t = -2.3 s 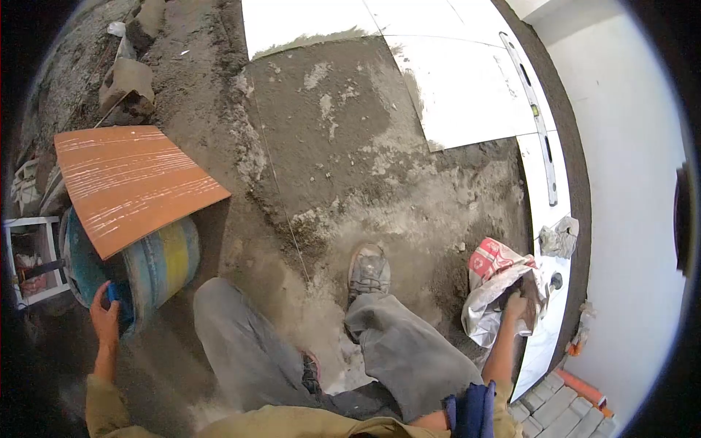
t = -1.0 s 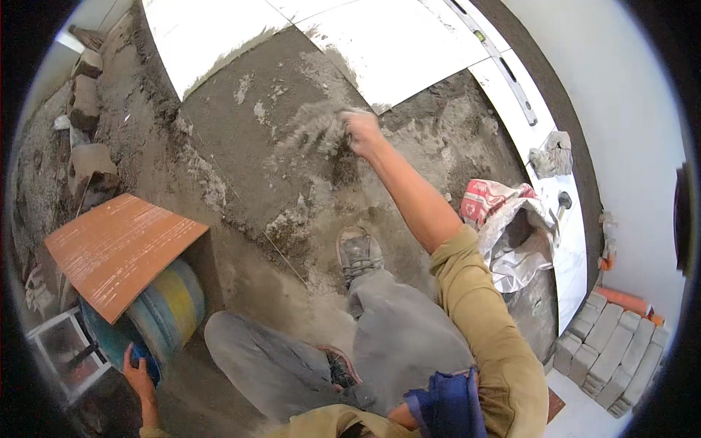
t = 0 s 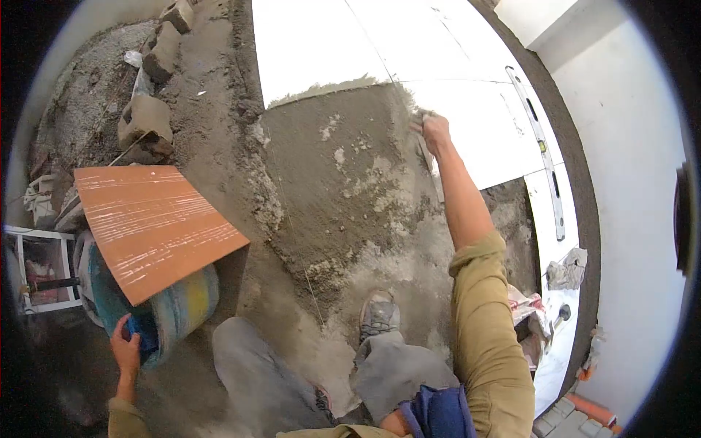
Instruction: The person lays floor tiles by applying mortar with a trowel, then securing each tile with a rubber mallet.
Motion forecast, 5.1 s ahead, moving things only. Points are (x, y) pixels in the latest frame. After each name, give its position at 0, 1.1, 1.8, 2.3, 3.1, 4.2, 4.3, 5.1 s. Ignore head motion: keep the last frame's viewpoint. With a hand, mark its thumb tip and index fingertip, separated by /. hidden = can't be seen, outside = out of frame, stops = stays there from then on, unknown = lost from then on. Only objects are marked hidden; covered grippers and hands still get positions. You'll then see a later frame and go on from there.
small blue plastic scoop: (139, 333) hidden (140, 336) (138, 334) (140, 337) (127, 325) (126, 324) (144, 333)

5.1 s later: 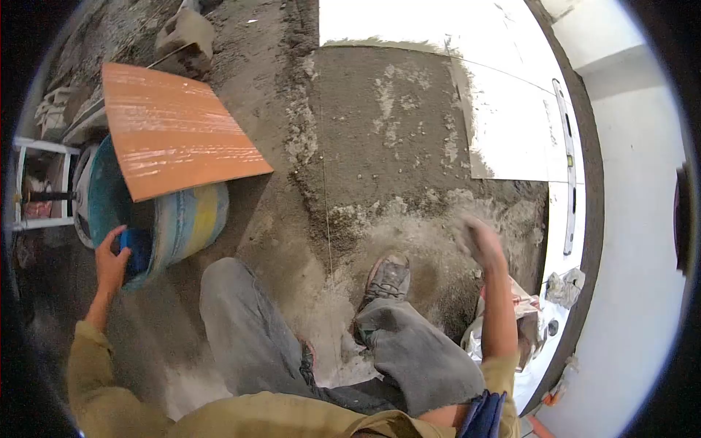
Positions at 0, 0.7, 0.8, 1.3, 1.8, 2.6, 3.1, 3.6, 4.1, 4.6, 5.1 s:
trowel with blue handle: (429, 382) (429, 382) (429, 382) (429, 382) (429, 382) (429, 382) (429, 382) (429, 382) (429, 372) (465, 425) (443, 299)
right hand: (469, 219)/(463, 223) (358, 66)/(356, 71) (365, 65)/(361, 68) (470, 110)/(468, 109) (518, 311)/(515, 304) (447, 221)/(439, 212) (442, 112)/(437, 106) (457, 375)/(457, 376) (427, 372)/(424, 375) (456, 424)/(456, 426) (433, 306)/(441, 308)

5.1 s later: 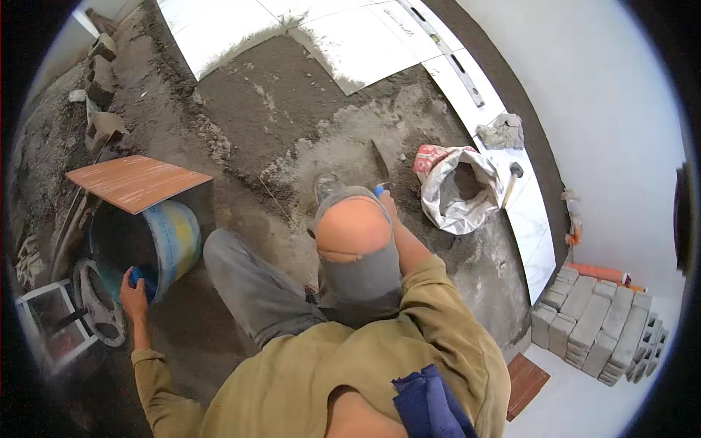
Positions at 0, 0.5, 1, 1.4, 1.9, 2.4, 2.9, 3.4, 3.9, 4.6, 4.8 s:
trowel with blue handle: (380, 187) (384, 136) (364, 106) (367, 99) (348, 96) (296, 40) (301, 29) (253, 53) (236, 61) (226, 65) (214, 91)
right hand: (374, 195)/(384, 194) (380, 143)/(386, 148) (364, 114)/(370, 118) (363, 108)/(369, 113) (344, 101)/(348, 107) (294, 44)/(299, 47) (296, 36)/(302, 39) (257, 57)/(264, 56) (239, 68)/(248, 66) (223, 77)/(231, 75) (221, 92)/(228, 89)

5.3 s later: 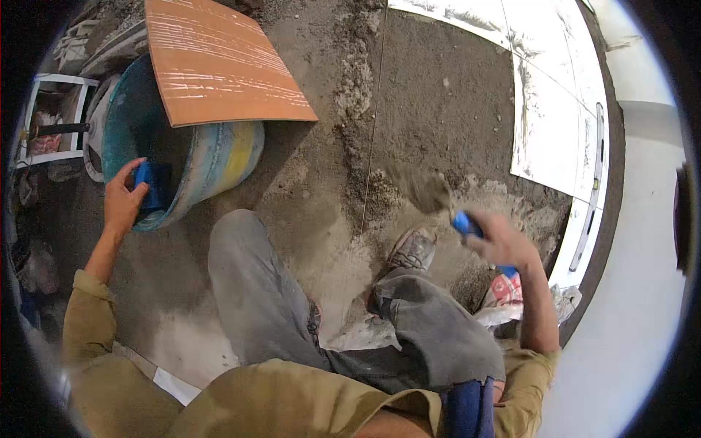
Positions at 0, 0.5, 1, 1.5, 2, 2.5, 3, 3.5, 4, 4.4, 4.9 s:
small blue plastic scoop: (152, 184) (150, 184) (128, 179) (96, 171) (47, 158) (488, 168) (470, 156) (387, 162) (387, 28) (430, 160) (466, 32)
trowel with blue handle: (458, 220) (439, 267) (467, 307) (459, 318) (452, 327) (445, 336) (444, 336) (449, 317) (450, 323) hidden hidden
left hand: (142, 187)/(144, 161) (145, 190)/(141, 162) (186, 126)/(188, 116) (165, 122)/(172, 121) unknown
right hand: (471, 238)/(469, 223) (459, 293)/(459, 272) (457, 309)/(464, 310) unknown

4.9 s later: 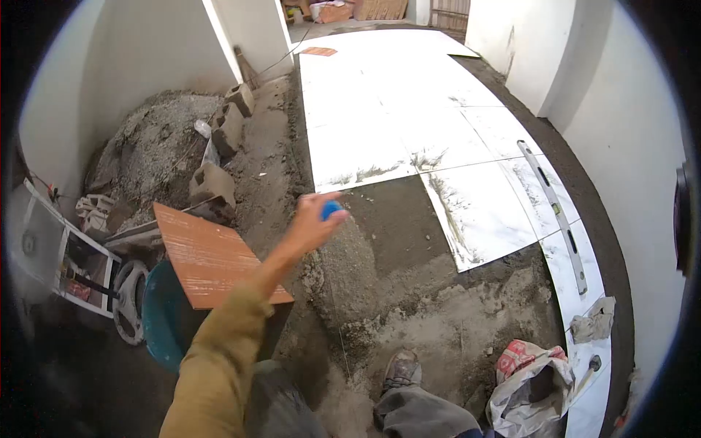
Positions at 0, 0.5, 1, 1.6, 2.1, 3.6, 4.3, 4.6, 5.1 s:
small blue plastic scoop: (331, 211) (227, 282) (167, 324) (340, 294) (356, 215) hidden (159, 305) (148, 306) (124, 308)
trowel with blue handle: hidden hidden (471, 432) (474, 416) (469, 430) (473, 413) (468, 419) (465, 422) (461, 426)
left hand: (341, 214)/(329, 198) (191, 314)/(189, 304) (159, 315)/(166, 310) (351, 292)/(353, 284) (366, 208)/(362, 209) (391, 185)/(384, 185) (160, 292)/(159, 287) (200, 323)/(193, 310) (107, 299)/(122, 283)
right hand: (472, 411)/(477, 416) (472, 425)/(476, 430) (464, 430)/(467, 435) (461, 435)/outside (464, 429)/(465, 435) (469, 425)/(472, 432) (469, 418)/(473, 425) (467, 420)/(471, 426) (458, 425)/(459, 432)

